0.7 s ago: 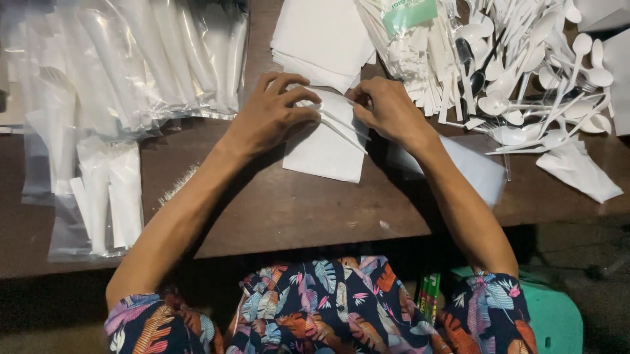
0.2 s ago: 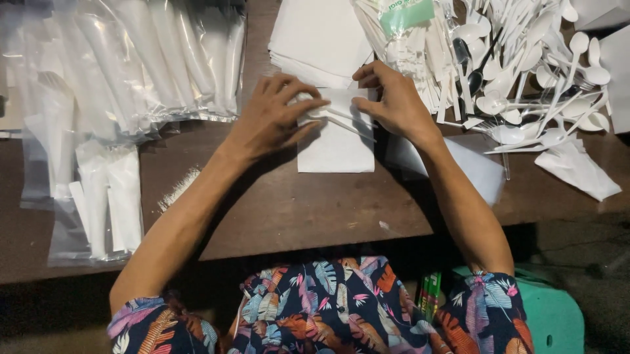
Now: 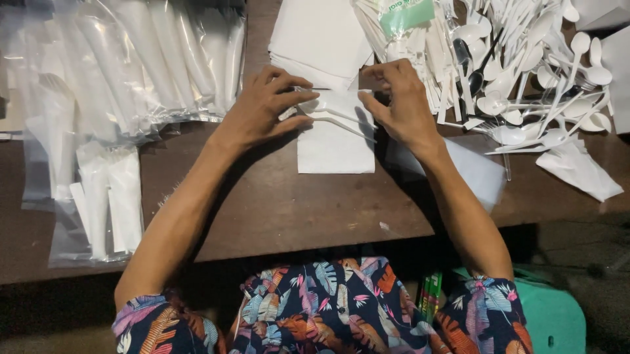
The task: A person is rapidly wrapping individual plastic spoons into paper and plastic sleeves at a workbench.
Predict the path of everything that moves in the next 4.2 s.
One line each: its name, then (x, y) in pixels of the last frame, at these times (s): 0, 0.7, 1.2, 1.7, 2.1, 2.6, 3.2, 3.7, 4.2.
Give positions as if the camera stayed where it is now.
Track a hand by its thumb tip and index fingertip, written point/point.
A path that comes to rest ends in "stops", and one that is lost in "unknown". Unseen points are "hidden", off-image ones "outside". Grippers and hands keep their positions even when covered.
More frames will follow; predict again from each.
white paper napkin: (337, 134) (337, 131) (338, 130) (337, 128) (335, 136) (321, 133) (333, 135) (330, 125) (319, 128)
white plastic spoon and fork set: (333, 115) (327, 113) (328, 114) (328, 114) (330, 113) (326, 116) (329, 114) (331, 99) (320, 100)
left hand: (311, 124)/(316, 96) (310, 119)/(305, 114) (316, 120)/(315, 106) (316, 114)/(320, 106) (313, 117)/(319, 106) (307, 123)/(312, 114) (327, 123)/(309, 92) (325, 116)/(277, 43) (323, 119)/(319, 94)
right hand: (361, 94)/(364, 72) (349, 122)/(351, 110) (362, 93)/(366, 78) (360, 91)/(364, 88) (344, 118)/(350, 95) (320, 150)/(320, 131) (332, 128)/(346, 124) (337, 116)/(344, 114) (327, 125)/(334, 116)

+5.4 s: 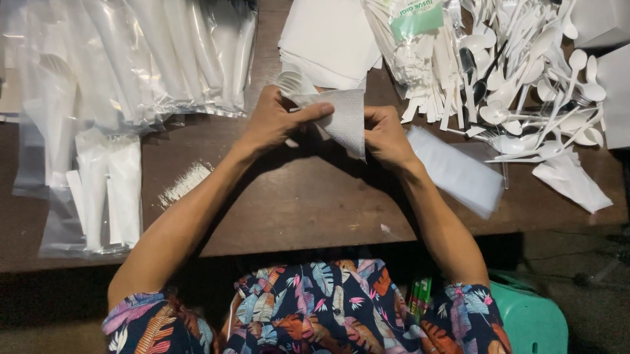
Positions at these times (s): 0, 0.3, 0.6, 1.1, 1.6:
white paper napkin: (341, 118) (336, 113) (331, 102) (330, 102) (310, 106)
white plastic spoon and fork set: (320, 102) (313, 103) (306, 100) (306, 101) (312, 109)
left hand: (325, 122)/(319, 111) (330, 105)/(317, 100) (327, 95)/(312, 98) (318, 96)/(299, 94) (329, 112)/(308, 100)
right hand: (331, 126)/(334, 121) (330, 125)/(332, 126) (345, 110)/(342, 127) (349, 110)/(350, 98) (321, 127)/(321, 109)

